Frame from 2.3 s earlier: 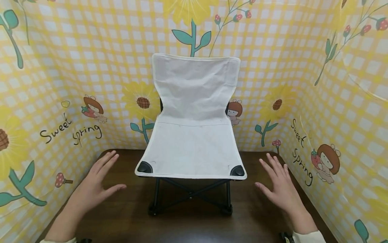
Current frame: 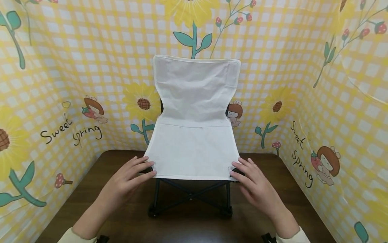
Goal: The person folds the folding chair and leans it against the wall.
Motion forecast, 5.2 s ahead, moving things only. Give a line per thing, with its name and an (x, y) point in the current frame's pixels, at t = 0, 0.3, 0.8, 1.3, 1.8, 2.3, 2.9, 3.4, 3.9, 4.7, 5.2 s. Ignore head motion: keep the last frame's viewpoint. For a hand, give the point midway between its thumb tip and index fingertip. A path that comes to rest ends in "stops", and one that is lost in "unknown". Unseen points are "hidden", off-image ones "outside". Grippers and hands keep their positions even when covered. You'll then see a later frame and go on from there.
left hand: (146, 176) (146, 176) (146, 177) (146, 178) (147, 176) (149, 173) (151, 170) (153, 167) (154, 165) (158, 161) (158, 158)
right hand: (227, 177) (226, 177) (226, 178) (227, 177) (226, 176) (225, 174) (224, 171) (222, 168) (220, 166) (217, 162) (214, 159)

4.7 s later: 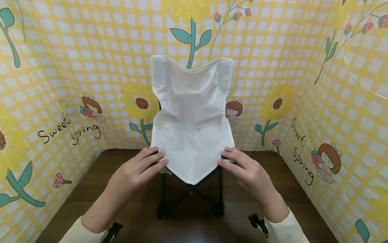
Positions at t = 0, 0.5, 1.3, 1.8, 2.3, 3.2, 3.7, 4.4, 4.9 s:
left hand: (156, 161) (156, 158) (160, 155) (162, 152) (164, 152) (172, 150) (174, 149) (179, 148) (180, 146)
right hand: (217, 161) (213, 158) (208, 155) (205, 153) (204, 153) (201, 150) (201, 149) (198, 148) (197, 146)

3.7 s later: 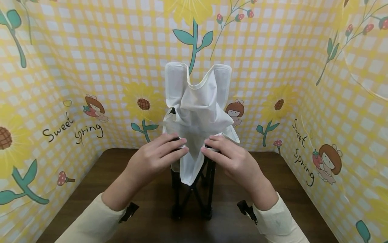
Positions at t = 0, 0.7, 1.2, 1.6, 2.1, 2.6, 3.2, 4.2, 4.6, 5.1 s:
left hand: (176, 148) (181, 147) (182, 146) (182, 143) (184, 141) (184, 139) (183, 140) (181, 143) (177, 142) (171, 144)
right hand: (202, 148) (200, 148) (198, 146) (197, 145) (195, 143) (193, 141) (194, 143) (198, 145) (202, 146) (207, 148)

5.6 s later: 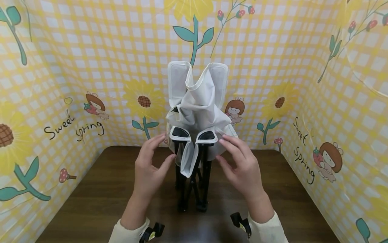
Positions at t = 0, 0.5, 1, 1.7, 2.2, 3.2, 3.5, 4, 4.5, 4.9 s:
left hand: (164, 146) (163, 154) (165, 161) (166, 168) (168, 173) (174, 180) (176, 179) stops
right hand: (211, 148) (216, 151) (219, 154) (218, 160) (214, 164) (205, 175) (202, 177) stops

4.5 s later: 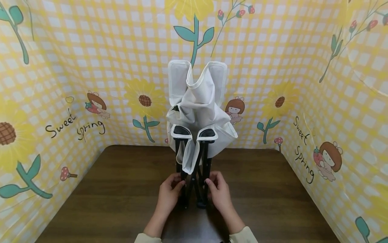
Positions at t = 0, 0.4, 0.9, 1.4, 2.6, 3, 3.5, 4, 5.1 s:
white folding chair with black legs: (196, 131) (196, 129) (195, 127) (195, 125) (194, 122) (194, 121) (194, 120) (194, 118) (194, 116)
left hand: (178, 178) (178, 176) (178, 173) (178, 170) (179, 165) (179, 164) (179, 162) (179, 160) (179, 157)
right hand: (201, 176) (200, 175) (199, 171) (198, 169) (197, 163) (197, 162) (197, 161) (196, 160) (196, 156)

